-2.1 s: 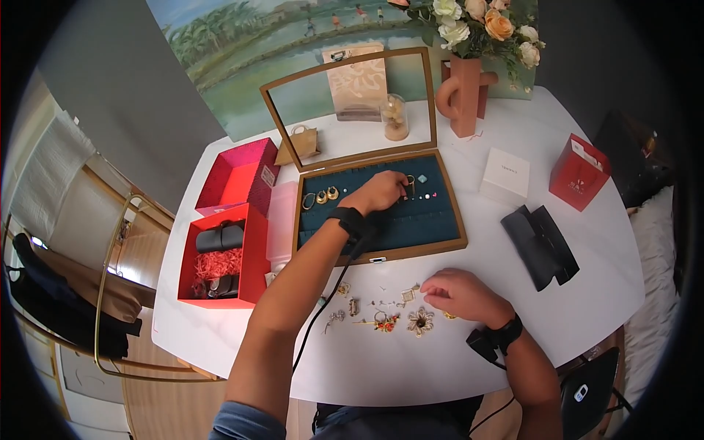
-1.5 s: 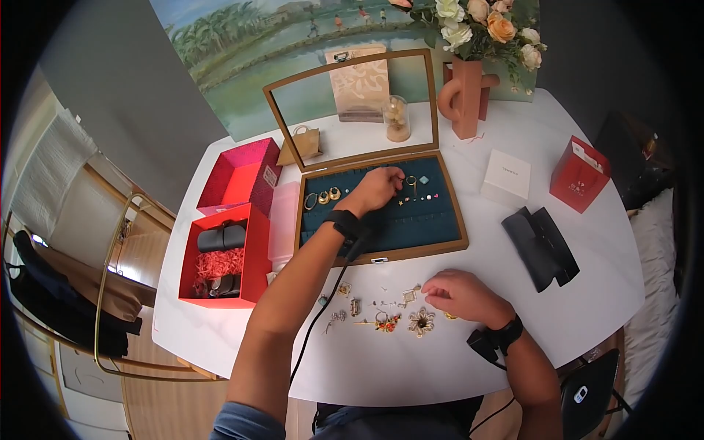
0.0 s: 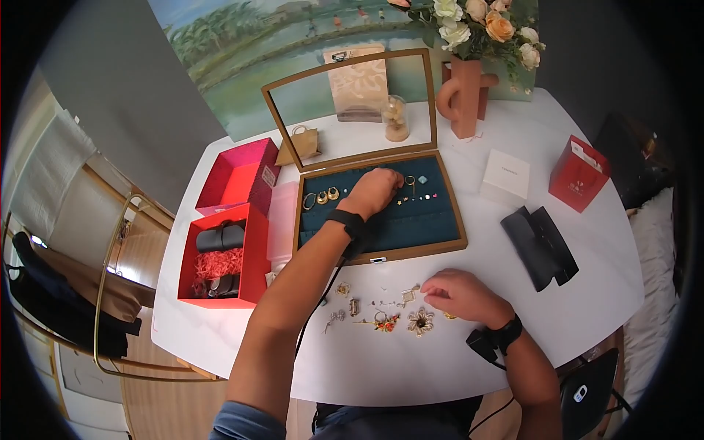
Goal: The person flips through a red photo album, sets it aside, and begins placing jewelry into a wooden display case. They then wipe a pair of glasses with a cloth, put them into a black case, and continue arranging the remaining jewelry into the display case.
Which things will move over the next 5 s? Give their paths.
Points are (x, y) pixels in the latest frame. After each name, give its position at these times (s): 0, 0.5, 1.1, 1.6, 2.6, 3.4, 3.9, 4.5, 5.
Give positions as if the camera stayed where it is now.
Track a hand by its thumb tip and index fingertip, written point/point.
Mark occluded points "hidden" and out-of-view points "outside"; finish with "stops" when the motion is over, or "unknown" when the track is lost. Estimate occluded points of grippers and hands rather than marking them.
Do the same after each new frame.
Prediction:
small gold stud earring: (399, 202) (399, 202) (399, 202) (400, 200) (366, 267) hidden hidden hidden hidden
small pearl and gold earring: (406, 199) (406, 199) (406, 199) (406, 199) (406, 199) (405, 195) (398, 285) stops
left hand: (391, 189)/(398, 185) (391, 239)/(396, 233) (379, 213)/(384, 203) (397, 202)/(398, 195) (364, 272)/(367, 268) (404, 195)/(406, 188) (391, 287)/(397, 284) (359, 296)/(364, 288) (360, 288)/(364, 283)

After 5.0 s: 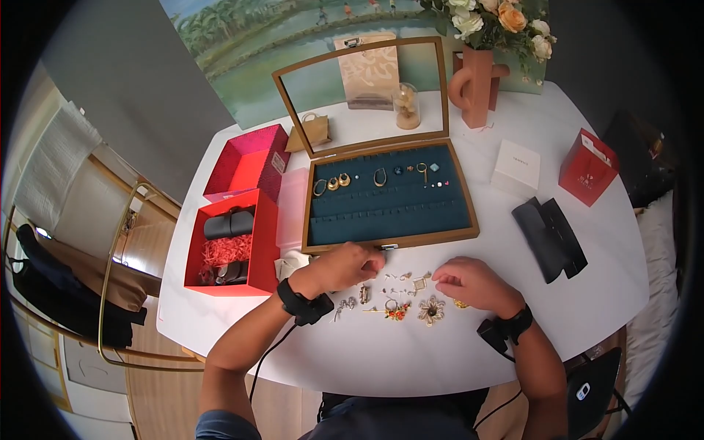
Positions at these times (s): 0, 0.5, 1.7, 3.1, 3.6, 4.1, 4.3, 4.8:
tiny silver stud earring: (433, 186) (433, 186) (433, 186) (433, 186) (434, 183) (435, 211) (411, 269) hidden
left hand: (371, 276)/(376, 270) (384, 214)/(389, 204) (423, 188)/(427, 179) (407, 204)/(411, 195) (433, 187)/(436, 178) (432, 213)/(434, 206) (413, 270)/(417, 263) (415, 254)/(421, 248)

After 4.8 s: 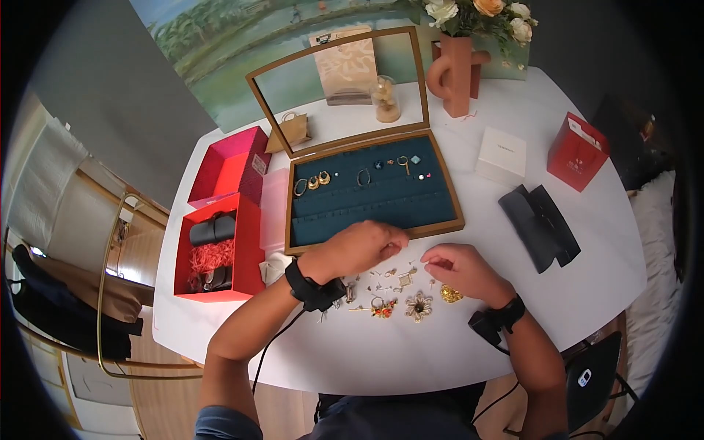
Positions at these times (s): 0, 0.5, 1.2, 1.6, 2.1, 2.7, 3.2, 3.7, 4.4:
white round stud earring: (421, 177) (422, 176) (392, 267) (386, 268) (386, 268) hidden hidden hidden hidden
pink stud earring: (428, 175) (428, 175) (428, 175) (428, 175) (431, 172) (405, 257) (387, 264) stops
left hand: (397, 250)/(403, 244) (421, 179)/(424, 171) (391, 266)/(393, 262) (393, 213)/(398, 202) (429, 175)/(428, 169) (402, 261)/(409, 250) (381, 271)/(383, 266) (387, 273)/(384, 267) (319, 183)/(325, 165)

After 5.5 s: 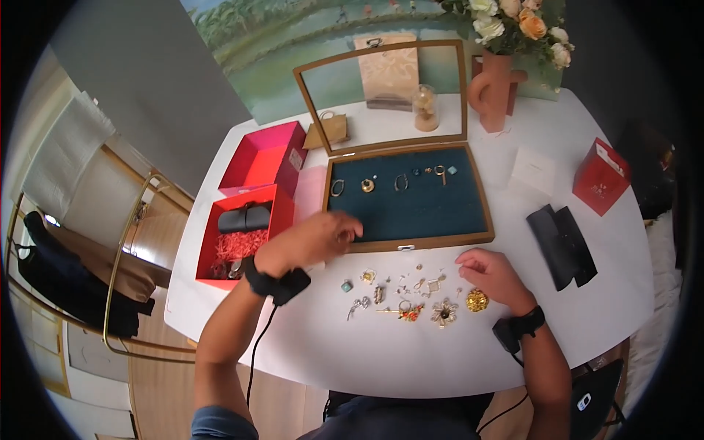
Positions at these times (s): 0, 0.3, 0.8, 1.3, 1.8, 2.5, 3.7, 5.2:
chunky gold hoop earring: (367, 185) (367, 185) (367, 185) (367, 185) (367, 185) (367, 185) (367, 185) (371, 328)
thin oval hoop earring: (338, 187) (338, 187) (338, 187) (340, 174) (324, 315) hidden (330, 321) (330, 321)
left hand: (342, 243)/(357, 233) (326, 300)/(339, 292) (333, 200)/(342, 182) (335, 181)/(341, 171) (324, 322)/(333, 302) (412, 272)/(413, 262) (383, 221)/(387, 216) (367, 324)/(377, 310)

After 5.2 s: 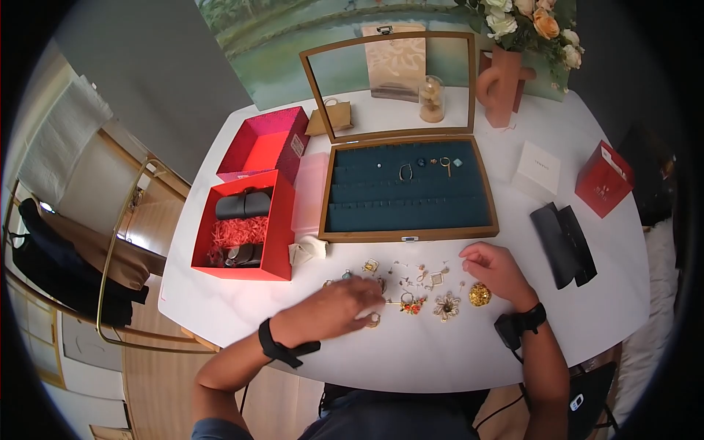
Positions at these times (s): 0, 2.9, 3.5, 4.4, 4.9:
thin oval hoop earring: (406, 172) (406, 172) (408, 171) (338, 260) (339, 264)
pale blue stud earring: (380, 165) (395, 260) hidden hidden hidden
left hand: (369, 316)/(380, 302) (389, 260)/(394, 255) (402, 169)/(400, 160) (338, 255)/(338, 252) (376, 196)/(377, 187)

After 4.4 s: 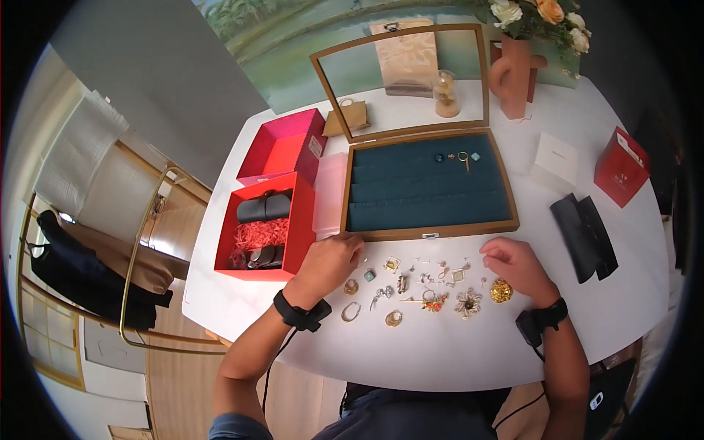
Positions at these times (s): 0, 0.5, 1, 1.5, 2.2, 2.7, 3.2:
round dark blue earring: (439, 157) (439, 157) (436, 152) (479, 261) (489, 252) stops
left hand: (358, 254)/(359, 251) (394, 193)/(395, 185) (436, 158)/(438, 147) (475, 270)/(486, 255) (455, 162)/(455, 148) (458, 151)/(459, 148) (459, 146)/(454, 148)
right hand: (486, 261)/(483, 255) (486, 260)/(483, 255) (487, 261)/(484, 255) (499, 240)/(493, 233) (495, 241)/(491, 236) (493, 245)/(489, 241) (492, 247)/(488, 242)

